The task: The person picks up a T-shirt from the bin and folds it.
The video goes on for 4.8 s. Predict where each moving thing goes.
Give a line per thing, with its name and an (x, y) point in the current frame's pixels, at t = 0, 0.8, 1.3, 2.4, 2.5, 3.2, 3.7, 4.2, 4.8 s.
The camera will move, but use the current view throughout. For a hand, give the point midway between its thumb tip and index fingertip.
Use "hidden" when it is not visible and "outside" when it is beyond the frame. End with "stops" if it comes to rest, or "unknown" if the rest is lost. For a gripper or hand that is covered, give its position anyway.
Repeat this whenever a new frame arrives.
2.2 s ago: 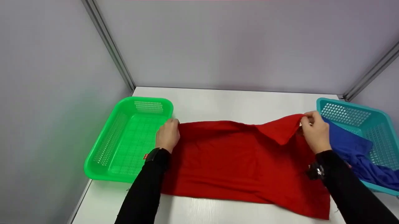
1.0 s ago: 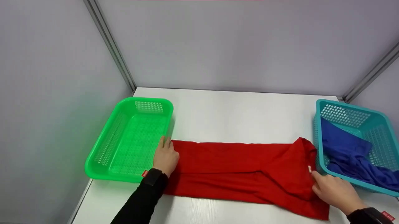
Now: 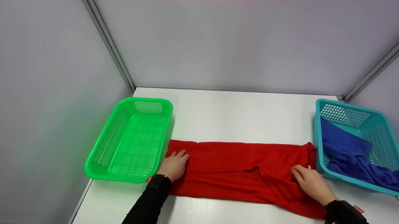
red T-shirt: (244, 172) (243, 172) (243, 172) (238, 163) (237, 162) (233, 158) (236, 147) (236, 134) (237, 138)
left hand: (185, 160) (181, 159) (180, 159) (184, 170) (185, 170) (222, 186) (229, 179) (221, 158) (208, 172)
right hand: (290, 173) (275, 186) (278, 175) (274, 155) (270, 153) (244, 145) (237, 160) (244, 156) (242, 183)

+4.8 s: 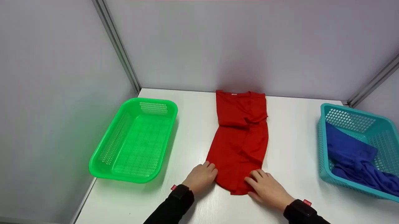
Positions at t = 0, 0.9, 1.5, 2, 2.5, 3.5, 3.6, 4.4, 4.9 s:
red T-shirt: (241, 141) (244, 148) (243, 143) (244, 151) (243, 148) (242, 149) (242, 149) (243, 153) (243, 171)
left hand: (211, 174) (224, 194) (222, 182) (225, 163) (225, 143) (209, 188) (208, 188) (214, 166) (212, 149)
right hand: (246, 186) (265, 187) (277, 184) (269, 169) (264, 146) (271, 198) (272, 198) (286, 169) (277, 155)

